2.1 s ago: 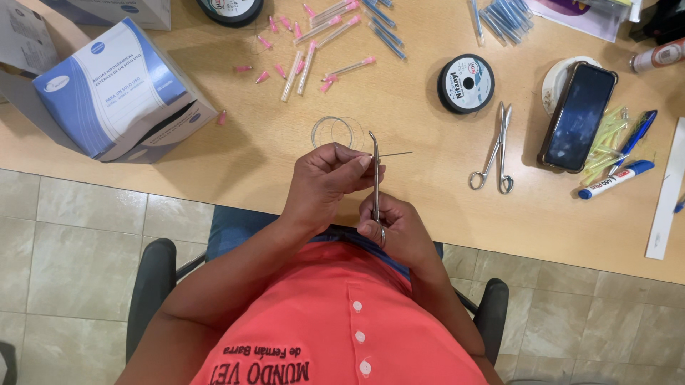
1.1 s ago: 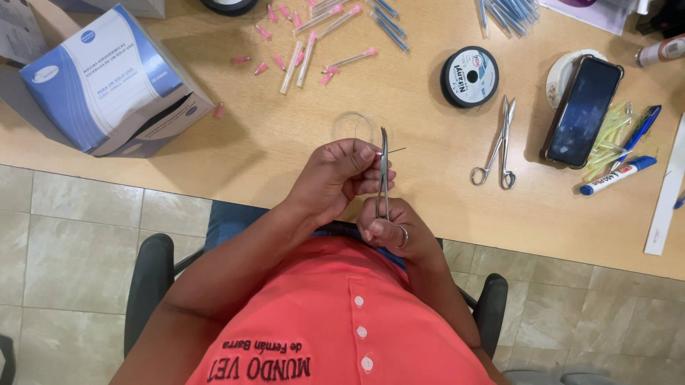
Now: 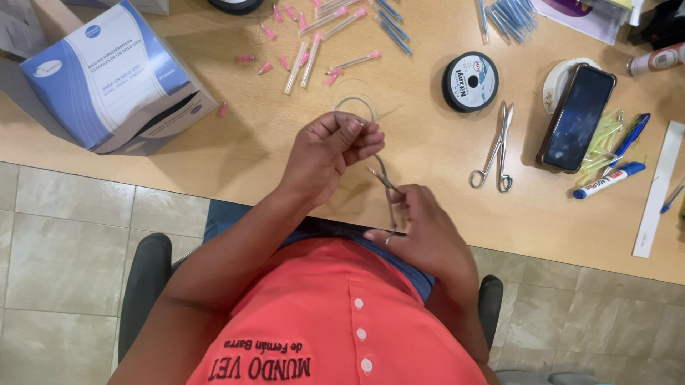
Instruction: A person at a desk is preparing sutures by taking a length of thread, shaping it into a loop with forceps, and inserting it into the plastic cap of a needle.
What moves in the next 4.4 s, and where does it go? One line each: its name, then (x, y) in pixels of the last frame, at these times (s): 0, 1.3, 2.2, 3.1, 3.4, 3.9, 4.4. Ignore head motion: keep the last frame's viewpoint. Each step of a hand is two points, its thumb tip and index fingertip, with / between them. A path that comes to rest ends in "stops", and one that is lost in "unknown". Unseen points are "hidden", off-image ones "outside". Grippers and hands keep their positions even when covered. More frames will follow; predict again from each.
curved metal forceps: (387, 192) (407, 140) stops
thin nylon suture thread: (354, 101) (355, 113) hidden (402, 78) (401, 78) (389, 58) (390, 64)
thin steel needle: (387, 113) (459, 140) hidden (417, 39) (417, 41) (428, 32) (478, 27)
pink plastic needle hub: (364, 124) hidden hidden (399, 56) (399, 60) (380, 38) (356, 12)
left hand: (357, 121)/(363, 124) (370, 148)/(372, 154) (314, 87)/(317, 93) (392, 59)/(394, 50) (391, 62)/(396, 53) (368, 30)/(372, 22) (345, 7)/outside
right hand: (369, 236)/(393, 199) (420, 156)/(416, 158) (414, 85)/(414, 85) (404, 62)/(409, 58) (406, 64)/(409, 61) (430, 49)/(433, 55) (475, 43)/(473, 46)

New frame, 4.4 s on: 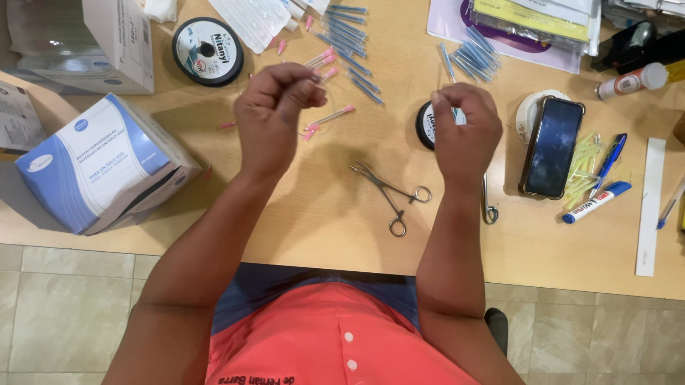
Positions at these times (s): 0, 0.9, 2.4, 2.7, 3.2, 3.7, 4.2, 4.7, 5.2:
thin nylon suture thread: (359, 125) (362, 135) (363, 103) (370, 100) (403, 98) (384, 99) (375, 108) (443, 99) (417, 105)
thin steel needle: (439, 82) (371, 111) (375, 118) (373, 125) (425, 97) (390, 112) (395, 115) (470, 120) (411, 121)
pink plastic needle hub: (321, 86) hidden (363, 123) (364, 127) (360, 112) (355, 98) (316, 85) (277, 63) (285, 70)
left hand: (310, 83)/(311, 75) (356, 123)/(359, 132) (355, 125)/(358, 126) (358, 127)/(360, 120) (331, 101)/(333, 98) (360, 129)/(360, 98) (326, 97)/(331, 95) (290, 66)/(295, 77) (300, 86)/(294, 99)
right hand: (438, 96)/(437, 99) (372, 127)/(375, 128) (375, 122)/(379, 121) (372, 124)/(375, 125) (433, 102)/(431, 106) (396, 114)/(395, 122) (400, 116)/(399, 123) (484, 114)/(479, 118) (429, 125)/(431, 132)

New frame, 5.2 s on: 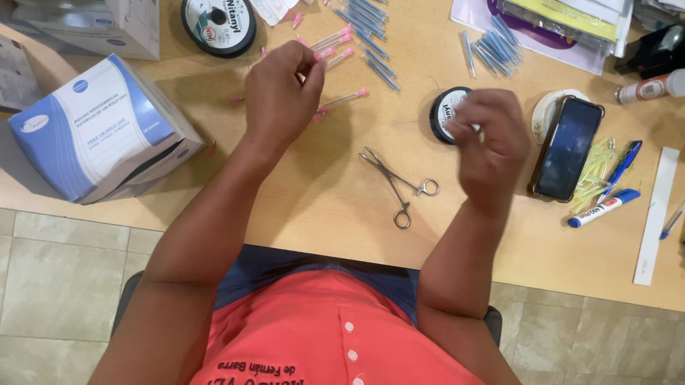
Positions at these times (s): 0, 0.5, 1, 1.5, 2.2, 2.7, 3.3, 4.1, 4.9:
thin nylon suture thread: (441, 91) (390, 101) (369, 102) (377, 104) (366, 93) (379, 100) (377, 105) (379, 102) (376, 96)
thin steel needle: (433, 108) (379, 106) (370, 119) (376, 138) hidden hidden (368, 162) hidden hidden
pink plastic needle hub: (303, 44) (312, 53) (321, 61) stops
left hand: (318, 62)/(310, 75) (365, 86)/(350, 69) (364, 117)/(357, 124) (378, 126)/(379, 120) (388, 151)/(389, 143) (386, 151)/(387, 142) (383, 155)/(383, 143) stops
right hand: (452, 113)/(453, 122) (396, 106)/(396, 112) (377, 116)/(380, 117) (403, 119)/(394, 115) (398, 126)/(399, 102) (399, 125)/(403, 117) (394, 121)/(394, 123) (397, 116)/(396, 124) (391, 121)/(394, 130)

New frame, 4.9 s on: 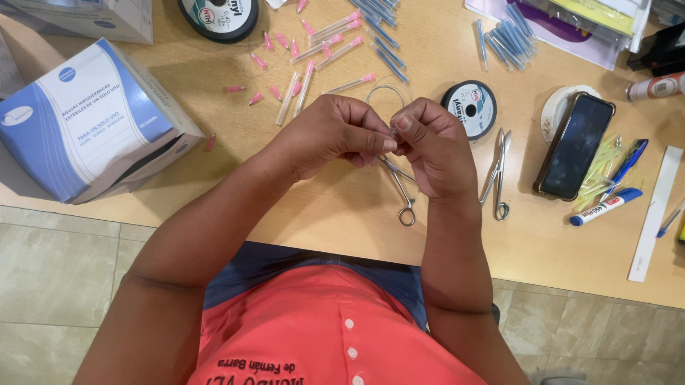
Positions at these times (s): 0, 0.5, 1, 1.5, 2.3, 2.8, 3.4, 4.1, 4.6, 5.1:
thin nylon suture thread: (385, 90) (381, 88) (383, 87) (378, 90) (376, 93) (368, 87) stops
right hand: (399, 117)/(402, 126) (406, 114)/(405, 118) (405, 113)/(405, 121) (401, 119)/(400, 121) (403, 118)/(402, 118) (404, 118)/(403, 122) (400, 119)/(399, 123) (401, 107)/(398, 115) stops

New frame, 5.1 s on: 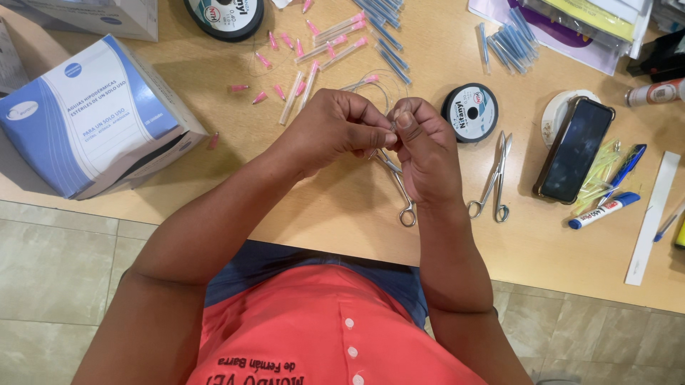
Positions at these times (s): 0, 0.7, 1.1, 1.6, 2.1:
thin steel needle: hidden (391, 126) (385, 133) (375, 149) (384, 138)

